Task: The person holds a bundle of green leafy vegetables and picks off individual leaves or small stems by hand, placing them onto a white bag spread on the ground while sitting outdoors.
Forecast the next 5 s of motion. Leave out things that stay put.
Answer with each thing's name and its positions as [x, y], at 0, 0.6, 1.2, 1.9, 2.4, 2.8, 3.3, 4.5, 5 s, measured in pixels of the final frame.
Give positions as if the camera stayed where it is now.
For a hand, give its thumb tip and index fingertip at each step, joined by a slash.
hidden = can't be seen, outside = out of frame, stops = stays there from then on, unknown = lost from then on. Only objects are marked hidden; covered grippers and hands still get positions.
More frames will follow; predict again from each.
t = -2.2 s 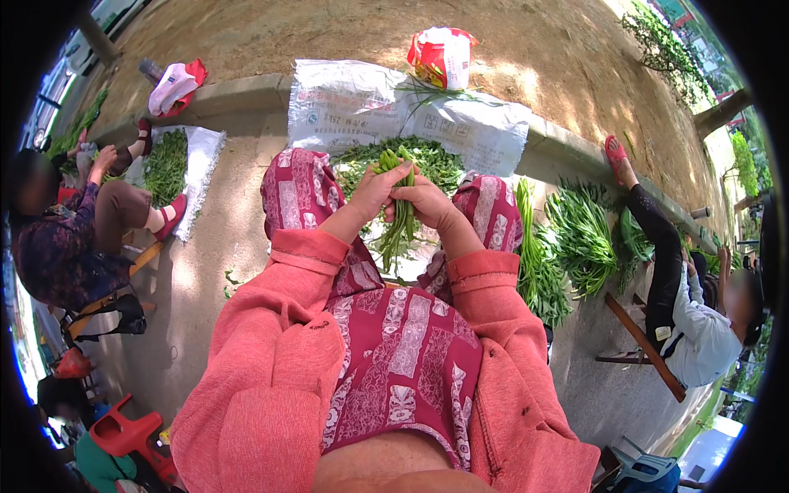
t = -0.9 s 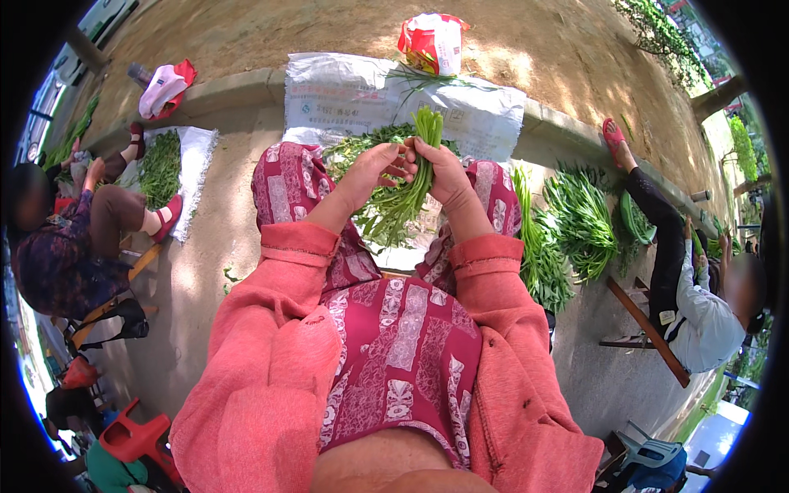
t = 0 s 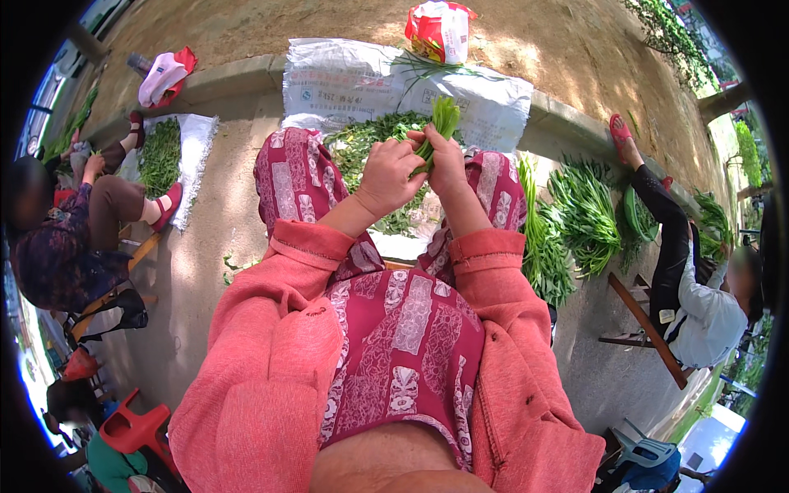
bundle of green leafy stems: [427, 153] [419, 163] [434, 156] [431, 160] [437, 165] stops
left hand: [422, 175]/[421, 165] [391, 139]/[392, 134] [383, 139]/[387, 135] [403, 168]/[403, 161] [396, 149]/[393, 157] [385, 139]/[383, 134] [412, 172]/[411, 165] [402, 156]/[402, 155] [401, 155]/[402, 138]
right hand: [431, 125]/[424, 129] [429, 127]/[420, 131] [461, 114]/[439, 111] [456, 116]/[438, 115] [463, 115]/[450, 116] [464, 115]/[451, 115] [455, 117]/[442, 118] stops

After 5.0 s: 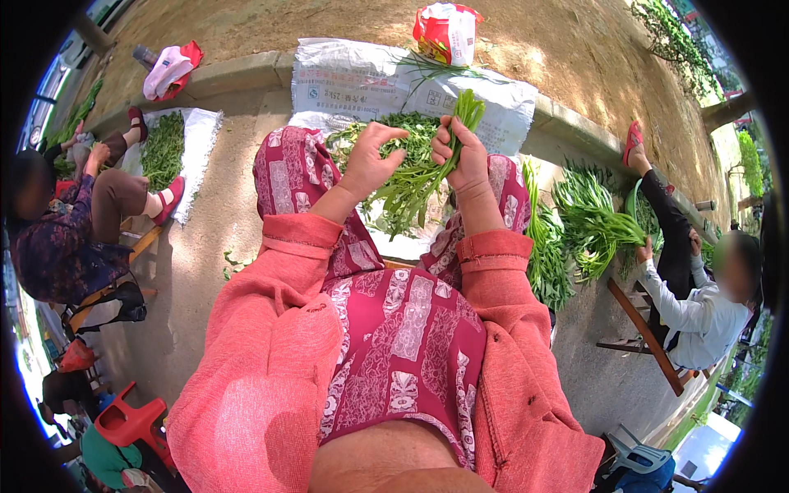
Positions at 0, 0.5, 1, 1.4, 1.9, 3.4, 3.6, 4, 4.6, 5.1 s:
left hand: [404, 155]/[406, 138] [415, 170]/[417, 164] [408, 155]/[409, 157] [389, 137]/[386, 135] [413, 164]/[416, 157] [413, 167]/[413, 162] [412, 166]/[410, 165] [410, 169]/[409, 168] [405, 170]/[406, 167] [395, 170]/[400, 165]
right hand: [457, 119]/[445, 121] [453, 120]/[441, 121] [447, 121]/[437, 124] [452, 120]/[441, 122] [451, 119]/[439, 121] [435, 125]/[426, 128] [431, 126]/[425, 131] [434, 127]/[427, 132] [452, 123]/[446, 127] [468, 123]/[460, 127]

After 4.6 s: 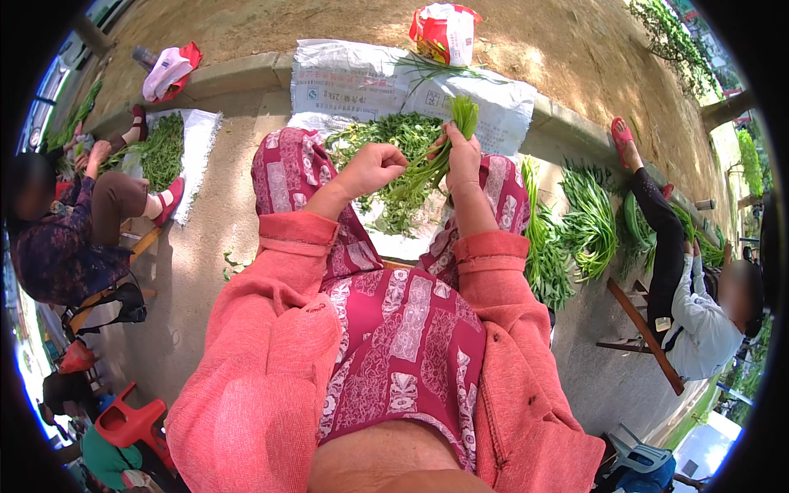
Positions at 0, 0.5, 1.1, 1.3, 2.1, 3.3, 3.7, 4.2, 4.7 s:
left hand: [404, 171]/[405, 168] [394, 170]/[399, 166] [373, 134]/[376, 130] [384, 141]/[383, 130] [394, 159]/[393, 160] [407, 174]/[409, 170] [403, 179]/[399, 179] [400, 170]/[401, 171] [382, 143]/[387, 139]
right hand: [451, 123]/[445, 127] [466, 124]/[459, 127] [469, 122]/[462, 125] [466, 122]/[458, 125] [462, 121]/[455, 123] [449, 122]/[441, 125] [454, 122]/[450, 127] [469, 121]/[463, 125] [476, 124]/[469, 126]

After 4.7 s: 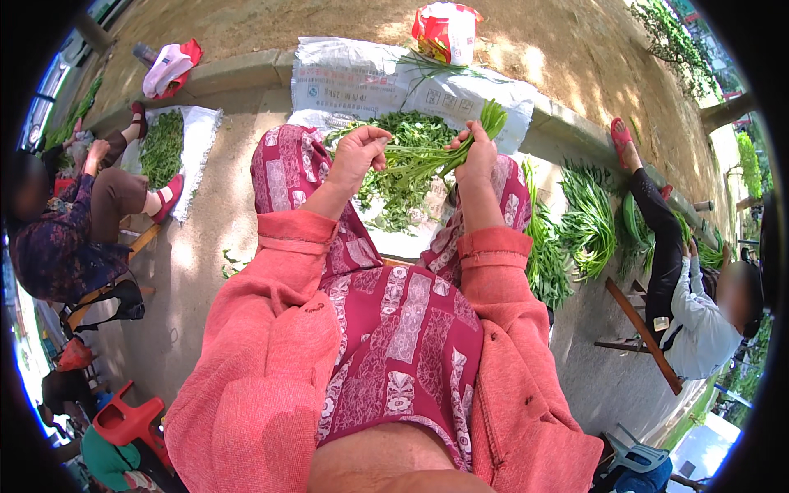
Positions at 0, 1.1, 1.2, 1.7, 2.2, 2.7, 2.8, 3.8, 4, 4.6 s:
bundle of green leafy stems: [449, 157] [434, 156] [425, 152] [398, 146] [378, 129] [354, 127] [353, 127] [350, 134] [341, 131] [353, 145]
left hand: [383, 140]/[389, 137] [407, 135]/[409, 130] [416, 137]/[418, 133] [407, 130]/[412, 132] [368, 94]/[382, 102] [327, 86]/[341, 93] [329, 85]/[342, 93] [323, 86]/[336, 109] [308, 85]/[322, 108] [328, 98]/[338, 125]
right hand: [477, 123]/[470, 125] [435, 125]/[432, 129] [424, 128]/[419, 133] [388, 156]/[398, 135] [456, 133]/[450, 128] [463, 138]/[459, 136] [452, 144]/[449, 140] [405, 164]/[406, 163] [437, 150]/[435, 149] [413, 155]/[411, 150]

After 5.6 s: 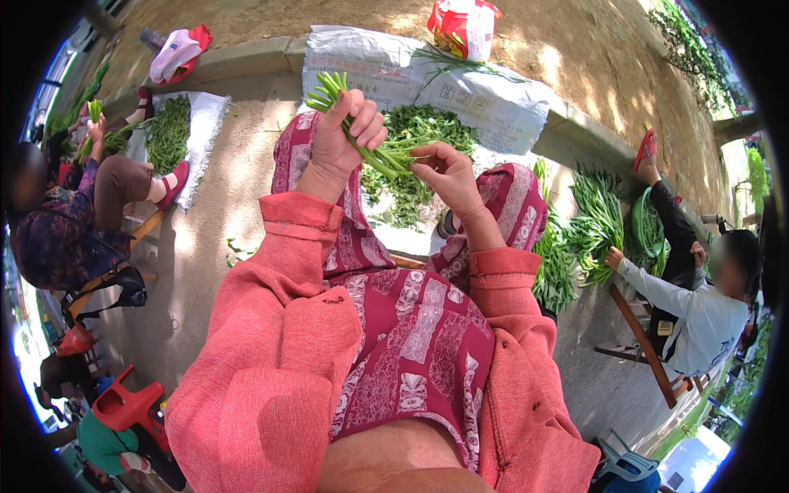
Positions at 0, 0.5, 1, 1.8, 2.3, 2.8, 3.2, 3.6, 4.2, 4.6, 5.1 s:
bundle of green leafy stems: [367, 147] [370, 147] [363, 142] [383, 133] [384, 137] [378, 137] [383, 138] [411, 155] [392, 150] [393, 153] [401, 164]
left hand: [340, 90]/[351, 116] [355, 97]/[363, 121] [334, 88]/[345, 111] [368, 96]/[381, 108] [382, 102]/[391, 113] [371, 98]/[383, 115] [390, 107]/[399, 117] [432, 155]/[432, 158] [406, 124]/[411, 132] [411, 132]/[416, 140] [427, 156]/[425, 161]
right hand: [413, 169]/[414, 156] [418, 166]/[418, 162] [444, 152]/[449, 155] [408, 161]/[412, 160] [437, 147]/[434, 151] [455, 142]/[454, 146] [447, 138]/[445, 132] [440, 137]/[436, 136] [499, 124]/[497, 127] [441, 142]/[439, 143] [441, 143]/[437, 137]

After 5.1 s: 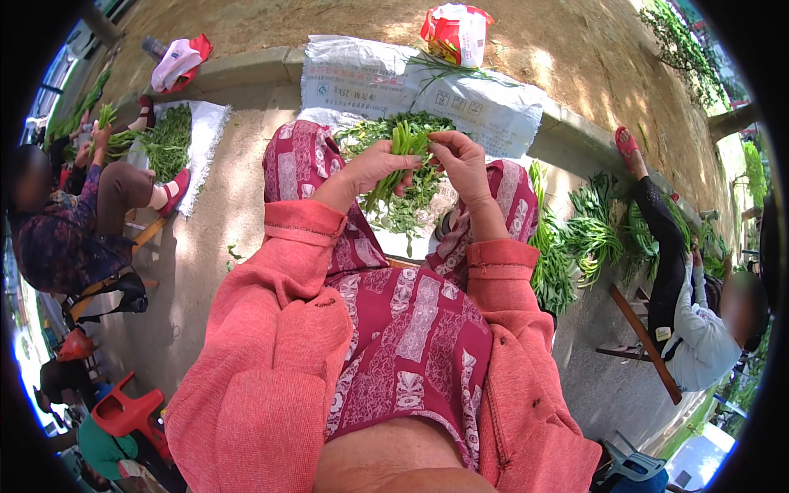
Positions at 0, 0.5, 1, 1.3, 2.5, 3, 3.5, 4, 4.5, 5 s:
bundle of green leafy stems: [396, 166] [381, 158] [386, 161] [375, 159] [388, 166] [386, 163] [374, 161] stops
left hand: [421, 157]/[420, 162] [408, 152]/[399, 160] [409, 160]/[401, 166] [399, 145]/[392, 157] [411, 161]/[409, 166] [412, 156]/[404, 165] [399, 148]/[389, 166] [405, 155]/[402, 164] [407, 158]/[401, 165] [403, 151]/[394, 164]
right hand: [434, 145]/[430, 139] [427, 156]/[427, 152] [458, 136]/[454, 134] [438, 149]/[443, 160] [431, 154]/[432, 151] [437, 149]/[436, 150] [447, 142]/[445, 139] [427, 152]/[426, 143] [428, 153]/[425, 150] [458, 138]/[456, 132]

